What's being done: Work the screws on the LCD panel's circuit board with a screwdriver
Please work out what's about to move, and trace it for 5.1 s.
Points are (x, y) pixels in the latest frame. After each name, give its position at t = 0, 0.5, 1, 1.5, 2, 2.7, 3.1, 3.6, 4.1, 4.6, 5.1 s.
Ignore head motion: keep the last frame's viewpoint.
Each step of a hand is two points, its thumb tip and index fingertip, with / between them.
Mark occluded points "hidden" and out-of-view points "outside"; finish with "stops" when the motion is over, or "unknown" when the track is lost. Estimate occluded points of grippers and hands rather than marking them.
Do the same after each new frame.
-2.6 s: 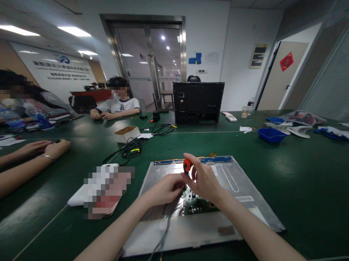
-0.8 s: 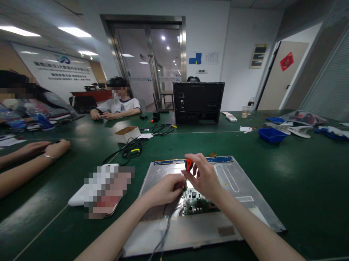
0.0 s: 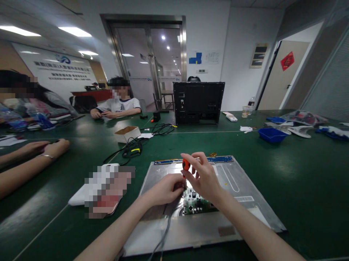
right hand: (186, 169)/(181, 157) (186, 171)/(184, 156) (188, 169)/(182, 157) (186, 171)/(186, 159) (186, 169)/(188, 155) (187, 169)/(186, 154) (188, 169)/(189, 156) (189, 168)/(185, 152) (188, 167)/(184, 152) (186, 169)/(186, 154) (189, 169)/(188, 154)

